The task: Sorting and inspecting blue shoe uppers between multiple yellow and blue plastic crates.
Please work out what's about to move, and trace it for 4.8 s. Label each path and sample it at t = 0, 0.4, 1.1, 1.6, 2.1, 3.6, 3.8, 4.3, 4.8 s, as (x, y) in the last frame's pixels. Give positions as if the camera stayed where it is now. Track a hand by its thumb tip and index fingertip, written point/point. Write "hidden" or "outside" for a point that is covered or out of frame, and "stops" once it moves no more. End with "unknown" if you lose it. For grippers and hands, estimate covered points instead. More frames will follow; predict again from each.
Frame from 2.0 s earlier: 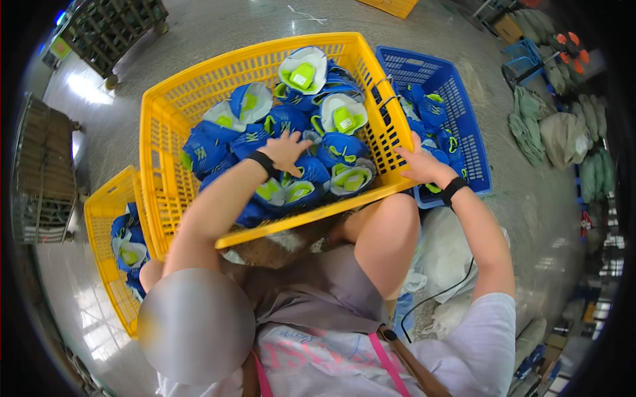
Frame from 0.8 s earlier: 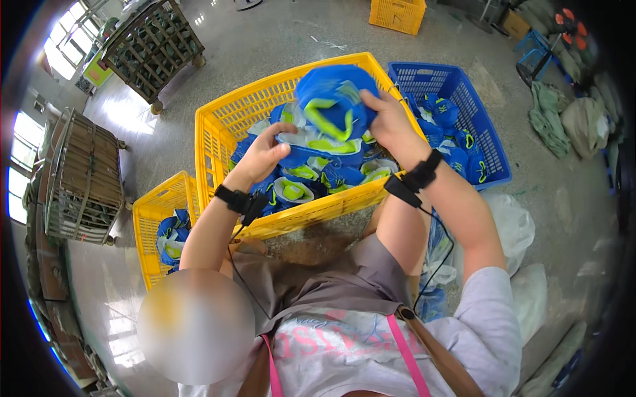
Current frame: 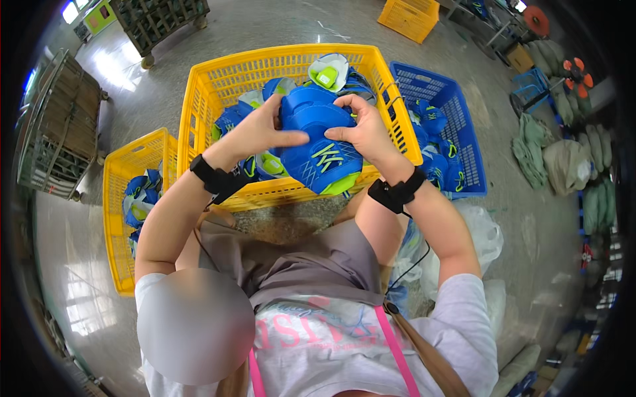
stack of blue shoe uppers: (318, 139) (135, 137) hidden hidden hidden hidden hidden hidden hidden
blue shoe upper: hidden hidden (283, 92) (277, 98) (281, 109) (262, 100) (275, 150) (365, 161) (341, 172)
blue shoe upper: hidden hidden hidden hidden hidden (245, 47) (273, 86) (263, 156) (265, 182)
left hand: (303, 129)/(295, 108) (137, 130)/(116, 116) (283, 137)/(287, 106) (270, 102)/(269, 91) (265, 114)/(266, 111) (273, 132)/(292, 123) (283, 151)/(303, 136) (240, 142)/(239, 135) (259, 157)/(247, 168)
right hand: (324, 137)/(330, 108) (389, 137)/(389, 120) (408, 169)/(406, 149) (407, 171)/(409, 149) (403, 174)/(408, 150) (331, 118)/(329, 88) (299, 160)/(284, 127) (390, 173)/(385, 151) (370, 177)/(357, 162)

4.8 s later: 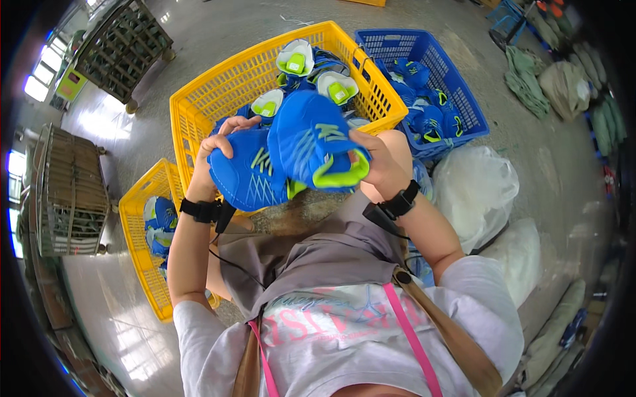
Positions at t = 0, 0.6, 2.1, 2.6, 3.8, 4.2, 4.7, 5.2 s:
blue shoe upper: (316, 141) (432, 71) hidden hidden hidden hidden hidden hidden
blue shoe upper: (248, 171) (249, 155) hidden hidden hidden hidden hidden hidden
bunch of blue shoe uppers: hidden hidden (285, 47) (267, 130) (284, 150) (302, 158) (358, 160) (266, 170)
blue shoe upper: hidden hidden hidden hidden (215, 114) (224, 122) (202, 142) (146, 207)
left hand: (236, 150)/(229, 163) (256, 178)/(258, 157) (287, 136)/(294, 122) (247, 127)/(253, 112) (248, 174)/(210, 164) (259, 178)/(228, 157) (193, 174)/(184, 159) (126, 201)/(123, 193)
right hand: (349, 139)/(334, 130) (463, 83)/(453, 79) (315, 51)/(308, 23) (334, 148)/(314, 134) (335, 118)/(310, 131) (340, 112)/(311, 118) (354, 117)/(317, 118) (253, 116)/(252, 128)

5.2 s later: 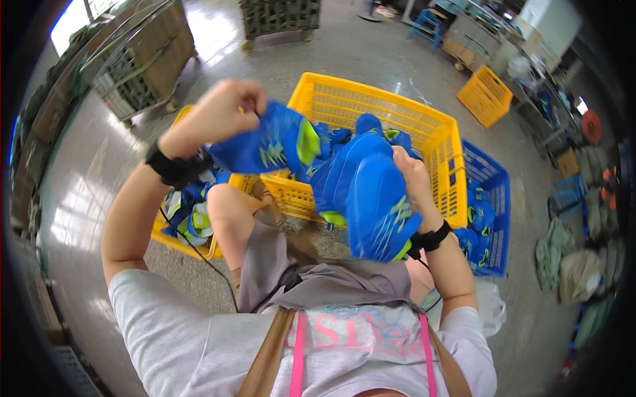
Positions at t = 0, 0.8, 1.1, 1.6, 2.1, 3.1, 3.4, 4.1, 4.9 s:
large yellow plastic crate: (378, 151) (378, 151) (378, 151) (370, 156) (368, 160) (380, 159) stops
bunch of blue shoe uppers: (370, 197) (316, 146) (501, 183) hidden hidden hidden hidden hidden hidden
blue shoe upper: (266, 141) (169, 116) hidden hidden hidden hidden hidden hidden hidden
bunch of blue shoe uppers: hidden hidden hidden hidden hidden (378, 186) (417, 216) (375, 200) (376, 192)
blue shoe upper: hidden hidden hidden (314, 143) (313, 147) (363, 128) (345, 132) (403, 156) (395, 150)
left hand: (251, 119)/(255, 111) (311, 111)/(323, 109) (332, 131)/(342, 125) (314, 184)/(340, 169) (310, 183)/(312, 167) (342, 128)/(350, 137) (323, 126)/(325, 136) (358, 185)/(374, 184) (351, 149)/(366, 153)
right hand: (394, 153)/(382, 160) (326, 149)/(329, 110) (515, 182)/(521, 174) (427, 243)/(422, 213) (427, 236)/(411, 224) (400, 186)/(396, 178) (447, 217)/(430, 204) (396, 212)/(401, 205) (392, 231)/(395, 225)

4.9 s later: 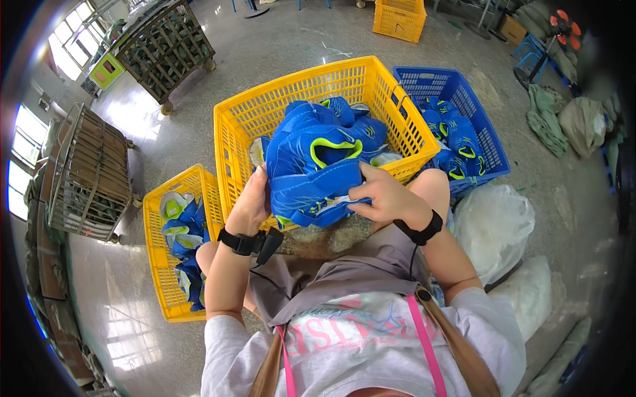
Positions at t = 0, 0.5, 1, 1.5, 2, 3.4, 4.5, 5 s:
bunch of blue shoe uppers: (313, 184) (330, 207) (353, 188) (414, 125) (472, 110) hidden hidden hidden
blue shoe upper: (308, 134) (234, 135) (232, 198) (223, 189) (167, 262) hidden hidden hidden
bunch of blue shoe uppers: hidden hidden hidden hidden hidden (296, 102) (321, 177) (330, 136)
left hand: (263, 163)/(287, 152) (216, 153)/(231, 133) (250, 177)/(264, 179) (202, 169)/(200, 170) (152, 231)/(154, 225) (284, 102)/(291, 98) (311, 183)/(321, 175) (296, 168)/(292, 146)
right hand: (353, 209)/(350, 202) (368, 227)/(374, 225) (396, 180)/(382, 137) (443, 123)/(433, 114) (501, 89)/(513, 88) (390, 153)/(383, 135) (350, 181)/(334, 157) (356, 155)/(361, 124)

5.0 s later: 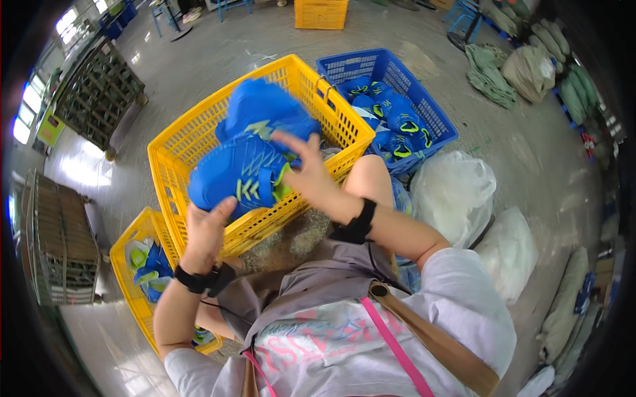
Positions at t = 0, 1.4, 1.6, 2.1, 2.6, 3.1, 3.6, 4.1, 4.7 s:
bunch of blue shoe uppers: hidden (284, 166) (288, 149) (242, 138) (227, 183) (208, 151) (203, 169) (249, 162) (211, 148)
bunch of blue shoe uppers: hidden hidden hidden hidden (287, 173) (270, 229) (371, 124) (357, 160) (374, 105)
left hand: (223, 196)/(217, 174) (303, 169)/(307, 166) (278, 163)/(279, 154) (219, 150)/(226, 133) (200, 175)/(205, 163) (228, 198)/(216, 183) (163, 183)/(175, 164) (200, 173)/(212, 157) (197, 158)/(198, 149)
right hand: (282, 166)/(281, 133) (358, 146)/(349, 121) (353, 144)/(345, 121) (321, 132)/(318, 96) (286, 180)/(267, 136) (285, 227)/(273, 189) (361, 142)/(340, 133) (342, 155)/(318, 143) (408, 111)/(377, 97)

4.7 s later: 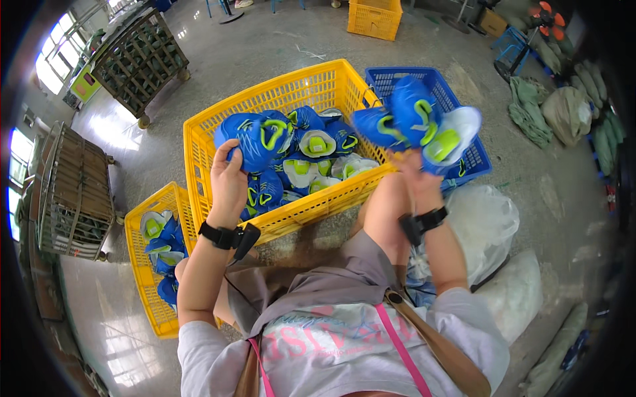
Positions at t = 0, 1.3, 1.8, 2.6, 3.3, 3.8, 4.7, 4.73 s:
bunch of blue shoe uppers: (253, 139) (163, 259) hidden hidden hidden hidden hidden hidden
bunch of blue shoe uppers: (417, 124) (437, 112) stops
stack of blue shoe uppers: hidden hidden (243, 160) (261, 159) (235, 132) (258, 184) (254, 225) (250, 230)
blue shoe upper: hidden hidden hidden hidden (310, 131) (357, 148) hidden hidden
left hand: (237, 146)/(240, 138) (143, 227)/(139, 223) (248, 158)/(245, 140) (263, 166)/(264, 143) (270, 187)/(285, 184) (253, 195)/(246, 167) (235, 237)/(239, 224) (243, 243)/(242, 226)
right hand: (452, 140)/(424, 119) (374, 176)/(369, 158) (364, 198)/(362, 193) (361, 198)/(362, 197) (320, 138)/(314, 124) (381, 157)/(358, 134) (273, 213)/(268, 195) (270, 222)/(267, 198)

